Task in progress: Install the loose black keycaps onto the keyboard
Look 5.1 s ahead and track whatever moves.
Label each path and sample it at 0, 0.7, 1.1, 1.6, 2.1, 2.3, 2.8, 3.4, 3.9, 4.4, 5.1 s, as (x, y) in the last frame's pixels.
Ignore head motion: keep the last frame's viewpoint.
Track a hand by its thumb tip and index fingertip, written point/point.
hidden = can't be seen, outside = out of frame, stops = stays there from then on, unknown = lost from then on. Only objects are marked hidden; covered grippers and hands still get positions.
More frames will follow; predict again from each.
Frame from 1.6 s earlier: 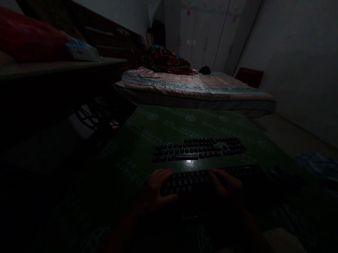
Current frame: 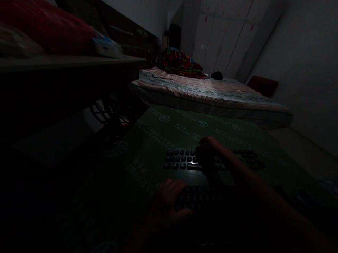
black keycap: hidden hidden (200, 142) hidden hidden hidden (196, 204) hidden hidden (214, 185) (218, 179)
left hand: (187, 211)/(187, 187) (187, 212)/(188, 189) (188, 212)/(188, 189) (191, 204)/(189, 187) (199, 218)/(201, 217) (197, 216)/(200, 213) (194, 210)/(194, 214) (195, 207)/(194, 217) (195, 206)/(194, 215) (191, 201)/(192, 190) (193, 207)/(191, 188)
right hand: (203, 147)/(199, 145) (201, 148)/(202, 150) (201, 145)/(199, 145) (205, 216)/(200, 214) (206, 215)/(199, 213) (201, 215)/(194, 212) (205, 217)/(198, 211) (204, 215)/(198, 210) (205, 212)/(198, 207) (217, 188)/(212, 186) (222, 181)/(219, 179)

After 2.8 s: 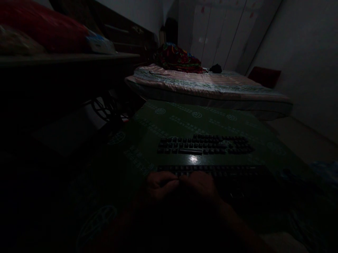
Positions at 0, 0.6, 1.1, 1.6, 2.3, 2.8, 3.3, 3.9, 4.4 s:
black keycap: (179, 179) hidden hidden (198, 164) (203, 159) (203, 160) (198, 165) stops
left hand: (177, 182)/(178, 187) (178, 180)/(178, 189) (177, 179)/(178, 187) (175, 176)/(177, 168) (179, 184)/(178, 168) stops
right hand: (184, 185)/(181, 184) (184, 185)/(182, 184) (185, 183)/(182, 181) (199, 166)/(197, 165) (205, 161)/(203, 160) (204, 172)/(201, 171) (199, 178)/(198, 178) stops

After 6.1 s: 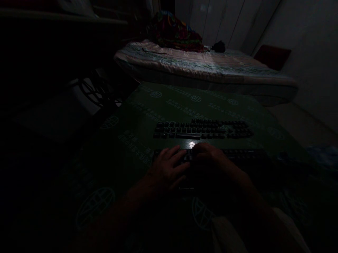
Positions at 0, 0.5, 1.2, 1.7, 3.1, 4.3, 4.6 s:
left hand: (183, 175)/(190, 165) (184, 176)/(192, 165) (185, 176)/(191, 165) (177, 164)/(182, 154) (166, 150)/(165, 146) (168, 151)/(167, 147) (168, 152)/(168, 148)
right hand: (195, 164)/(193, 164) (195, 165)/(194, 164) (195, 163)/(193, 163) (195, 164)/(193, 161) (194, 165)/(194, 162) (196, 158)/(192, 156) (195, 158)/(193, 157)

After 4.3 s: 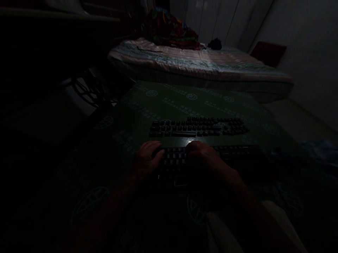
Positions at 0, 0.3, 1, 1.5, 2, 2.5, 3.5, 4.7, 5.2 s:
right hand: (191, 156)/(187, 155) (191, 156)/(188, 155) (197, 141)/(197, 144) (164, 175)/(168, 174) (155, 186)/(163, 183) (151, 192)/(163, 187) (150, 198)/(159, 196) (142, 226)/(151, 222) (141, 223)/(152, 218)

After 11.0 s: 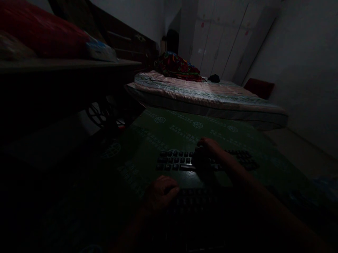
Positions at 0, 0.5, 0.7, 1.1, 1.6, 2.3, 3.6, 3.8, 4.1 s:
black keycap: (198, 145) hidden hidden hidden (210, 179) hidden hidden hidden hidden
right hand: (201, 149)/(198, 148) (200, 149)/(200, 150) (199, 150)/(200, 150) (198, 149)/(199, 149) (212, 183)/(208, 180) (216, 205)/(209, 206) (216, 212)/(208, 208) (216, 217)/(209, 211) (213, 221)/(209, 216)

